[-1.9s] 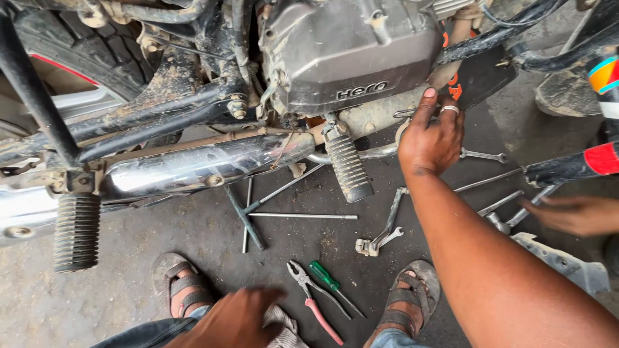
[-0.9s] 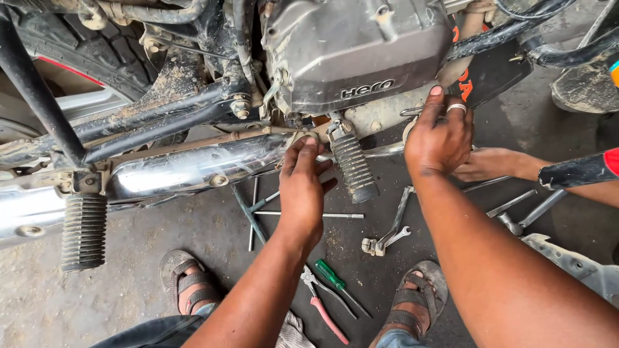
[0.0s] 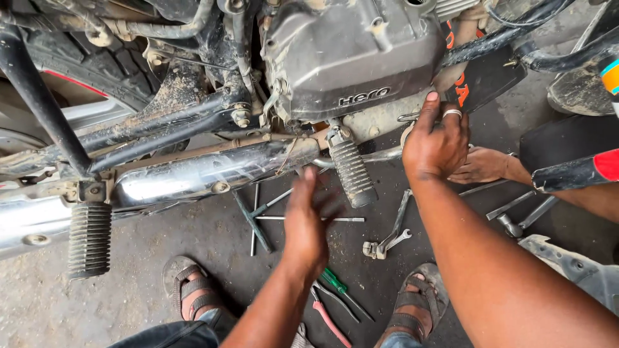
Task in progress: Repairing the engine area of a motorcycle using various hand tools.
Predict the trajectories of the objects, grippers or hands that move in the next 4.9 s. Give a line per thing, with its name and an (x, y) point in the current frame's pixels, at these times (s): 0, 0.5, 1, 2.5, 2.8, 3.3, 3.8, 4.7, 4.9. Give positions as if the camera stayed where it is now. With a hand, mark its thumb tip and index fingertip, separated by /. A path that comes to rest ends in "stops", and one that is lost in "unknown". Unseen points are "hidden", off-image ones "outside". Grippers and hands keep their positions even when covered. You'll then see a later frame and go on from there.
left hand: (306, 173)/(312, 169) (353, 198)/(359, 192) (358, 264)/(356, 247) (280, 155)/(276, 150) (272, 140)/(266, 144) (227, 114)/(212, 75) (233, 133)/(210, 76) (239, 151)/(218, 80) (239, 151)/(219, 80)

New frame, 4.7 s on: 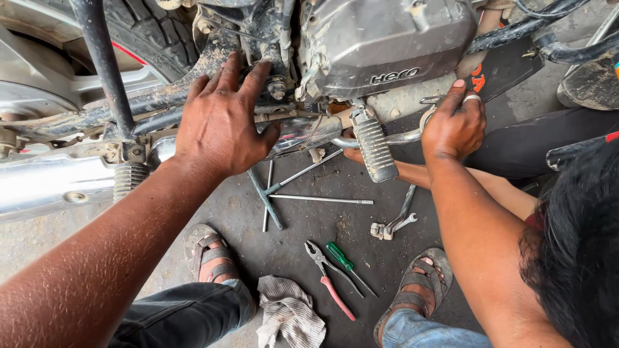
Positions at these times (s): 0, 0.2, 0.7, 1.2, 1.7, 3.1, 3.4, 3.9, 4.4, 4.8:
left hand: (276, 129)/(259, 57) (276, 128)/(260, 57) (271, 122)/(254, 54) (264, 122)/(253, 57) (263, 123)/(252, 59) (262, 119)/(248, 57) stops
right hand: (462, 81)/(458, 94) (460, 81)/(460, 91) (459, 79)/(459, 90) (459, 77)/(458, 93) (459, 75)/(459, 91) (460, 70)/(457, 89) (460, 71)/(460, 86) (464, 68)/(463, 81) (465, 68)/(461, 89) (462, 66)/(461, 86)

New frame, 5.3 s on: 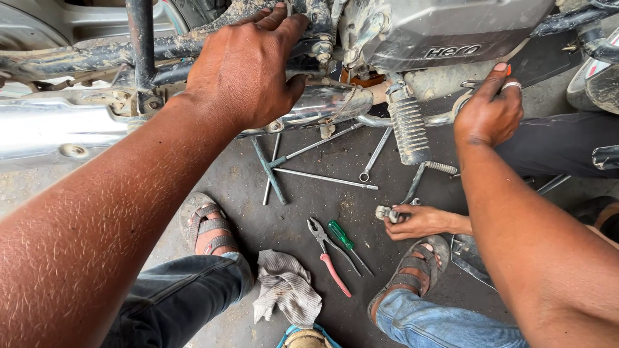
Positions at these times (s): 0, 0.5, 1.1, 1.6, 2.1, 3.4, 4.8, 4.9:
left hand: (294, 79)/(293, 10) (294, 81)/(293, 13) (293, 77)/(292, 9) (293, 80)/(292, 14) (307, 78)/(301, 18) (357, 60)/(353, 21) (328, 61)/(329, 10) (329, 62)/(328, 12)
right hand: (502, 62)/(494, 85) (503, 63)/(496, 81) (508, 57)/(499, 76) (500, 64)/(493, 82) (499, 68)/(495, 86) (501, 70)/(495, 85) (497, 74)/(497, 88) (494, 73)/(493, 86)

